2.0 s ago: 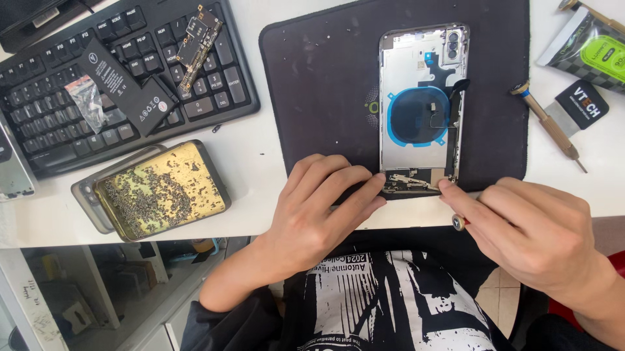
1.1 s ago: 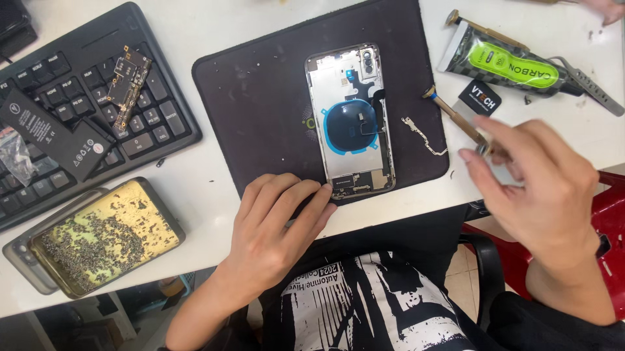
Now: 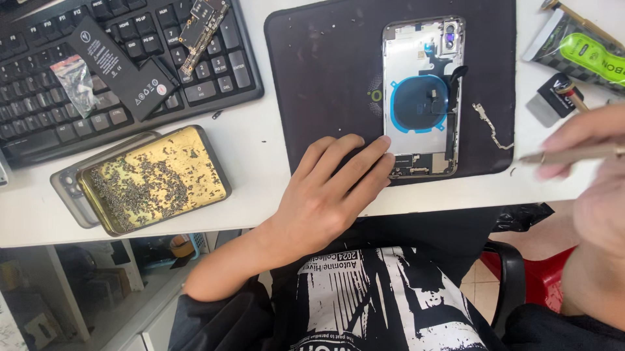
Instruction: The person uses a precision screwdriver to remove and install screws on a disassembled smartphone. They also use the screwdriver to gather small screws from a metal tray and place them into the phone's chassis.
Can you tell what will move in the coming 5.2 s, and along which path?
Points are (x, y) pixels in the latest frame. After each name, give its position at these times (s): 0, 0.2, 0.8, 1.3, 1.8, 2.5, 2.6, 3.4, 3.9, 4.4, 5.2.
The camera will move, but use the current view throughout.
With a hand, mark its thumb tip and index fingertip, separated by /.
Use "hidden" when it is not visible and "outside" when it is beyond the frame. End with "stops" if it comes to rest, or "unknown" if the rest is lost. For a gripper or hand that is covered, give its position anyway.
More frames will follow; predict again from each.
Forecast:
gold precision screwdriver with blue band: (584, 153) (484, 149) (441, 177) (423, 181) (406, 185) (437, 190) hidden hidden hidden (598, 111) (608, 93)
left hand: (375, 181)/(382, 155) (370, 186)/(388, 159) (372, 184)/(385, 159) (369, 185)/(380, 162) (370, 182)/(375, 161) (370, 183)/(375, 162) (371, 182)/(375, 163) (372, 184)/(376, 162) (367, 182)/(373, 159) (361, 186)/(380, 151) (375, 197)/(387, 169)
right hand: (526, 138)/(553, 110) (474, 156)/(502, 117) (424, 184)/(466, 148) (403, 204)/(398, 185) (425, 210)/(411, 186) (455, 231)/(410, 192) (453, 226)/(407, 193) (425, 206)/(410, 172) (428, 199)/(400, 171) (607, 147)/(593, 134) (604, 125)/(594, 103)

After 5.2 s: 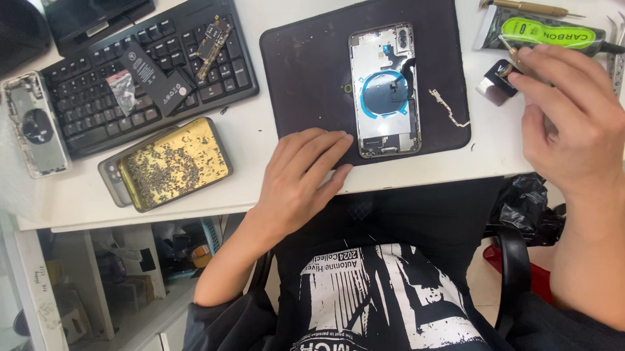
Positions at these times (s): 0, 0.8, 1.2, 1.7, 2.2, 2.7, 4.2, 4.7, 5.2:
gold precision screwdriver with blue band: (520, 63) (523, 81) stops
thin silver metal bracket: (449, 109) (449, 109) (449, 113) (415, 162) (396, 160) (382, 159) (393, 159) stops
left hand: (345, 167)/(347, 137) (291, 147)/(285, 132) (350, 156)/(347, 136) (395, 160)/(396, 145) (383, 162)/(387, 169) (364, 169)/(377, 153) (364, 171)/(369, 148) (368, 175)/(379, 148) (368, 175)/(379, 146)
right hand: (537, 94)/(518, 75) (509, 112)/(514, 102) (463, 129)/(479, 126) (436, 174)/(445, 162) (405, 154)/(406, 143) (408, 160)/(405, 143) (420, 164)/(409, 148) (420, 165)/(410, 147) (423, 172)/(411, 152)

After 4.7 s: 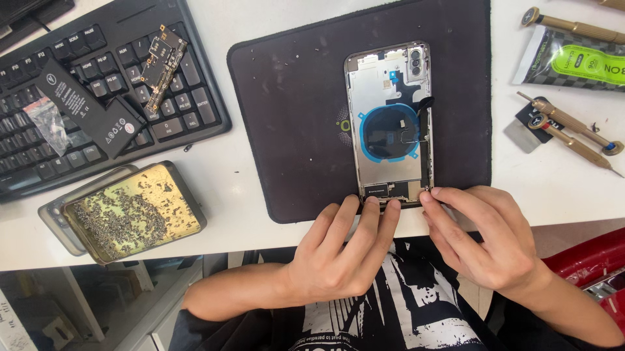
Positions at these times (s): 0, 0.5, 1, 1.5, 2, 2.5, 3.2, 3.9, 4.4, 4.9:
gold precision screwdriver with red band: (578, 146) (578, 146) (578, 146) (578, 146) (578, 146) (578, 146) (578, 146) (517, 151) (376, 131) (437, 141)
thin silver metal bracket: (405, 203) (408, 203) (408, 203) (406, 201) (406, 198) (402, 198) (403, 196) (405, 190) (401, 191) (396, 191)
left hand: (375, 230)/(390, 201) (376, 231)/(390, 199) (382, 217)/(395, 201) (379, 217)/(391, 199) (378, 231)/(390, 199) (394, 218)/(396, 202) (401, 215)/(394, 198) (411, 217)/(396, 192) (403, 214)/(391, 193) (402, 214)/(388, 194)
right hand: (435, 208)/(427, 195) (438, 216)/(428, 200) (436, 208)/(428, 195) (438, 208)/(430, 194) (438, 212)/(433, 196) (595, 142)/(606, 131) (609, 128)/(613, 111) (505, 163)/(514, 139) (361, 148)/(365, 87) (418, 151)/(465, 70)

